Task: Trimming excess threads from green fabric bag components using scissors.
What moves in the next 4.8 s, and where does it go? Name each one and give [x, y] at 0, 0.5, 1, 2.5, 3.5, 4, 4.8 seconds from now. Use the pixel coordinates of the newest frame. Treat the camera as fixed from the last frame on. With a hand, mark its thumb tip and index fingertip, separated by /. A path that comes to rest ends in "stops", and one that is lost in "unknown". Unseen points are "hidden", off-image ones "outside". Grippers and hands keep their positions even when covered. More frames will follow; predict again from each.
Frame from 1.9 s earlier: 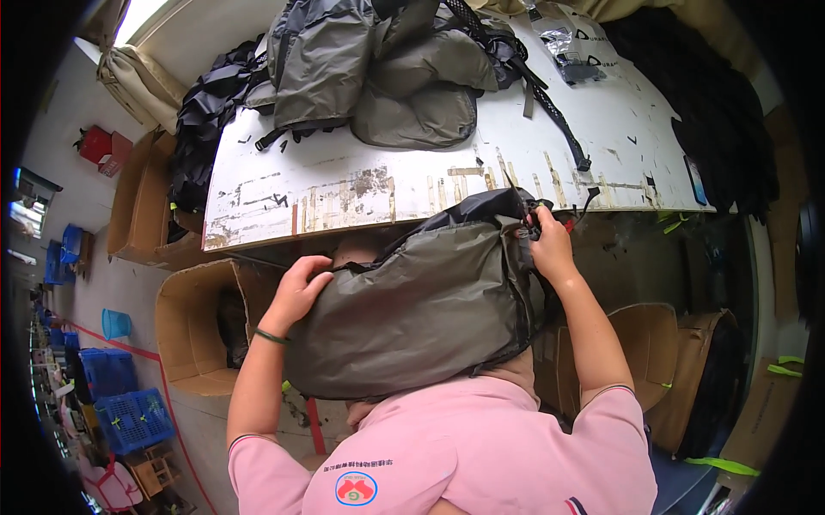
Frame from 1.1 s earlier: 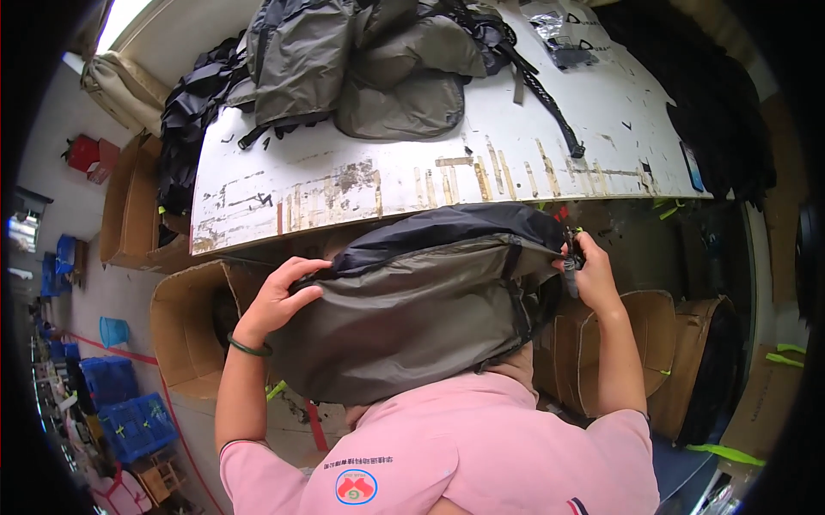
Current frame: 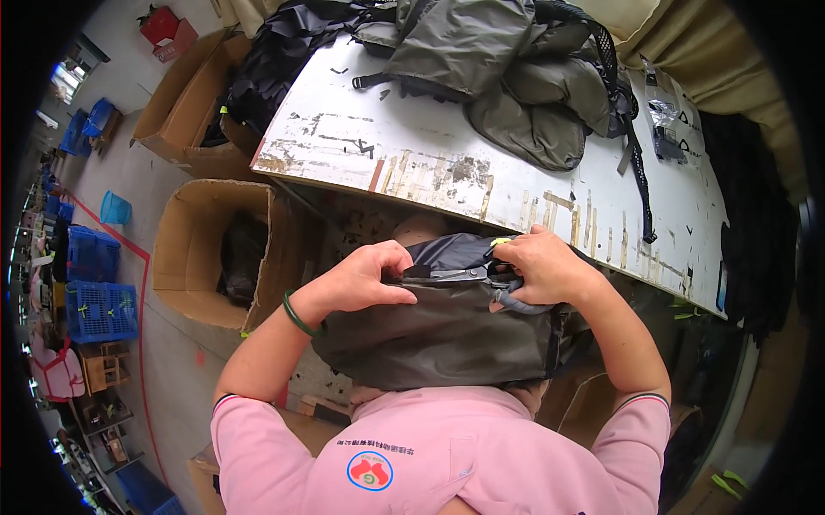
scissors with wrapped handles: [480, 274] [476, 277] [475, 279] [482, 281] [438, 276] [445, 278] hidden
green and black fabric bag piece: [438, 322] [438, 324] [438, 324] [435, 319] [420, 337] [425, 341] [447, 153]
left hand: [412, 302]/[403, 278] [414, 304]/[397, 286] [415, 305]/[396, 286] [395, 288]/[396, 255] [389, 303]/[395, 292] [400, 311]/[404, 301] [441, 340]/[444, 314]
right hand: [497, 310]/[511, 270] [492, 313]/[507, 275] [491, 314]/[507, 275] [503, 296]/[502, 284] [462, 314]/[481, 272] [480, 308]/[490, 274] unknown

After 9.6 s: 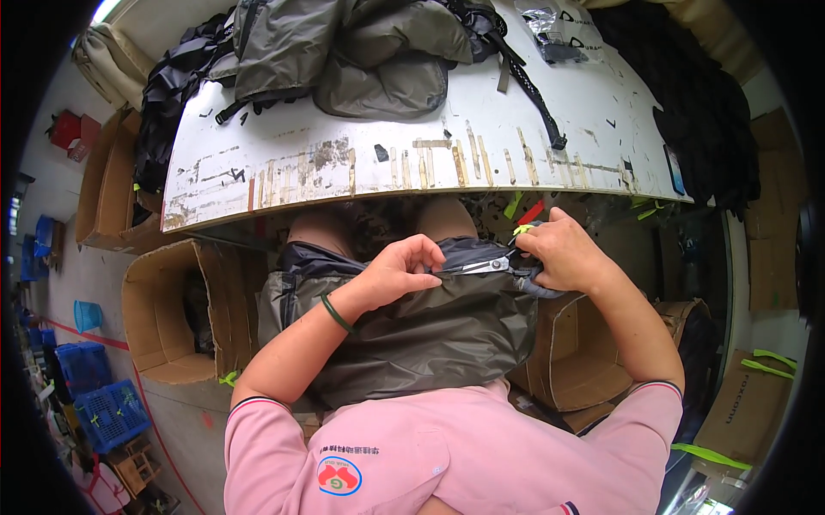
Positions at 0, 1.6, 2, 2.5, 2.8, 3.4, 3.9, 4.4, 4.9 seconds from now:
scissors with wrapped handles: [500, 264] [510, 249] [516, 240] [490, 230] [376, 264] [326, 276] [331, 271] [326, 281] [327, 285]
green and black fabric bag piece: [419, 330] [411, 316] [395, 312] [388, 310] [382, 322] [366, 330] [360, 331] stops
left hand: [440, 286]/[441, 266] [369, 270]/[364, 256] [298, 286]/[291, 278] [294, 293]/[290, 286] [295, 300]/[284, 298] [284, 303]/[285, 292] [284, 307]/[281, 298] [287, 311]/[275, 305] [287, 315]/[273, 310]
right hand: [538, 269]/[536, 257] [526, 258]/[517, 244] [528, 250]/[523, 241] [495, 253]/[505, 231] [403, 281]/[399, 250] [356, 285]/[347, 257] [355, 290]/[358, 262] [354, 302]/[355, 267] [355, 304]/[355, 270]

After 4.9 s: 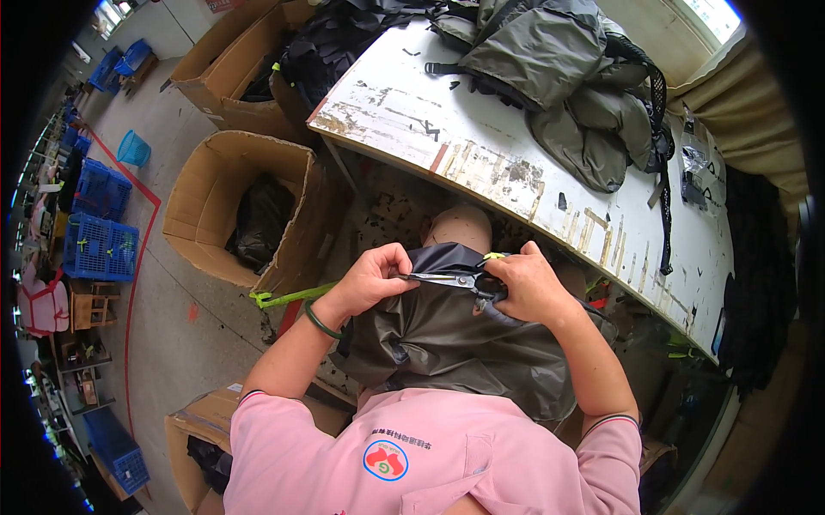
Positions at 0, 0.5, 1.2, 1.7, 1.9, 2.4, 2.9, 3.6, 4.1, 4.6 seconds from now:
scissors with wrapped handles: [467, 281] [467, 280] [520, 241] [564, 99] [575, 87] [659, 366] [622, 344] [537, 324] [642, 415] [601, 352]
green and black fabric bag piece: [458, 335] [458, 336] [439, 320] [233, 208] [271, 229] stops
green and black fabric bag piece: [535, 54] [535, 54] [535, 54] [545, 39] [551, 33] [582, 275] [508, 299] [490, 295] [568, 311] [549, 327]
left hand: [415, 285]/[405, 274] [415, 288]/[405, 275] [324, 252]/[301, 241] [134, 231]/[124, 227] [293, 204]/[294, 198] [490, 219]/[492, 212] [435, 217]/[443, 217] [385, 212]/[393, 209] [384, 235]/[389, 226] [423, 245]/[431, 234]
right hand: [482, 310]/[500, 283] [480, 314]/[500, 284] [505, 260]/[530, 246] [539, 93]/[563, 104] [549, 81]/[564, 87] [619, 381]/[640, 370] [597, 349]/[611, 347] [527, 345]/[541, 334] [621, 415]/[635, 412] [588, 352]/[599, 346]

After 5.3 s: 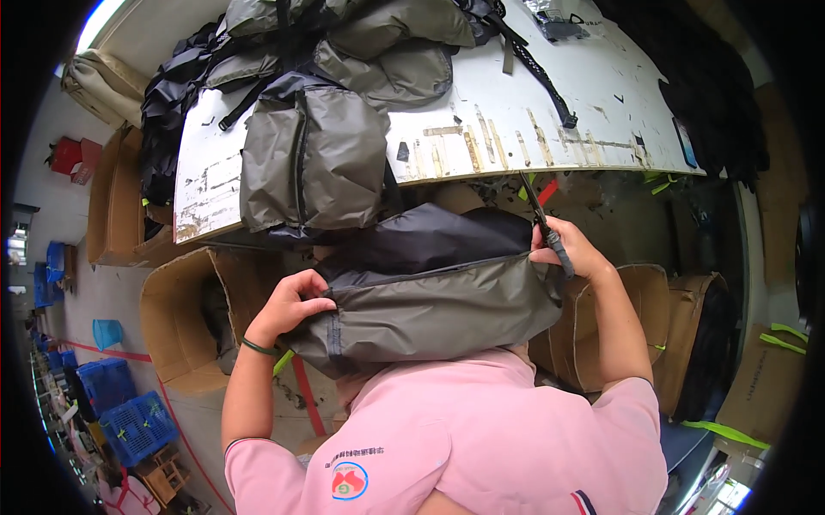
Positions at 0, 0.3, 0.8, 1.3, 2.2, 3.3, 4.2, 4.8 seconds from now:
scissors with wrapped handles: [544, 227] [543, 238] [428, 278] [402, 285] [394, 290] [546, 284] [557, 248] [547, 250]
green and black fabric bag piece: [432, 290] [423, 296] [394, 317] [384, 320] [385, 321] [380, 268] [413, 280] [414, 276]
left hand: [337, 306]/[324, 297] [341, 313]/[324, 306] [339, 315]/[337, 306] [340, 312]/[341, 304] [346, 311]/[342, 307] [304, 209]/[299, 204] [346, 350]/[351, 333] [311, 316]/[317, 323]
right hand: [534, 259]/[541, 247] [535, 266]/[541, 254] [465, 280]/[458, 260] [447, 286]/[432, 265] [437, 295]/[424, 278] [536, 304]/[543, 281] [541, 271]/[551, 260] [537, 273]/[547, 260]

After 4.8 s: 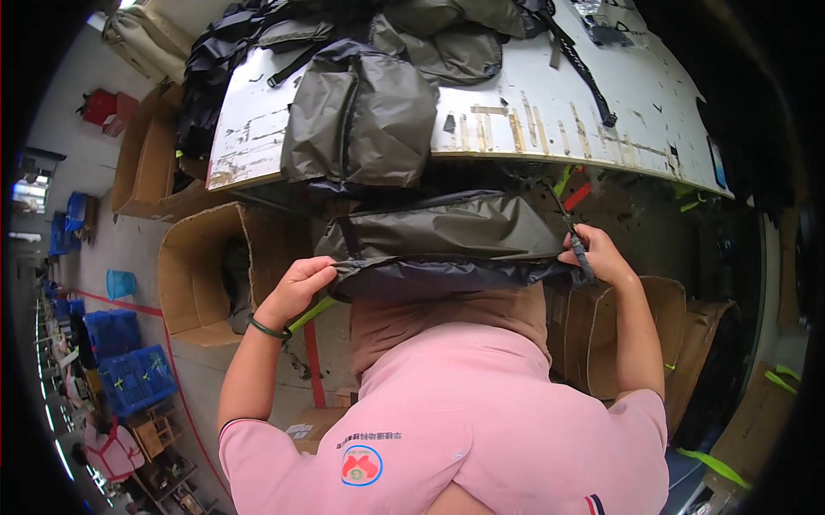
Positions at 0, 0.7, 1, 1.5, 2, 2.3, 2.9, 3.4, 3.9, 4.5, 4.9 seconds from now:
scissors with wrapped handles: [575, 239] [568, 247] [577, 254] [571, 283] [566, 292] [568, 292] [533, 194] [444, 115] [591, 132] [787, 314] [576, 266]
green and black fabric bag piece: [445, 245] [433, 238] [436, 241] [432, 241] [433, 242] [434, 240] [406, 278] [234, 281] stops
green and black fabric bag piece: [361, 118] [361, 118] [361, 118] [361, 118] [361, 118] [361, 118] [361, 118] [355, 121] [461, 178] [617, 260] [433, 277]
left hand: [336, 273]/[341, 281] [496, 302]/[497, 295] [519, 290]/[525, 284] [519, 291]/[516, 289] [520, 292]/[517, 290] [521, 291]/[518, 289] [307, 298]/[317, 284] [201, 260]/[180, 240] [392, 196]/[386, 191] [441, 218]/[458, 187] [286, 331]/[276, 312]
right hand: [563, 261]/[573, 250] [553, 279]/[560, 270] [560, 289]/[568, 280] [596, 301]/[603, 286] [592, 309]/[600, 296] [595, 307]/[602, 298] [506, 214]/[525, 209] [413, 132]/[433, 127] [540, 170]/[558, 159] [744, 300]/[761, 292] [554, 278]/[569, 269]

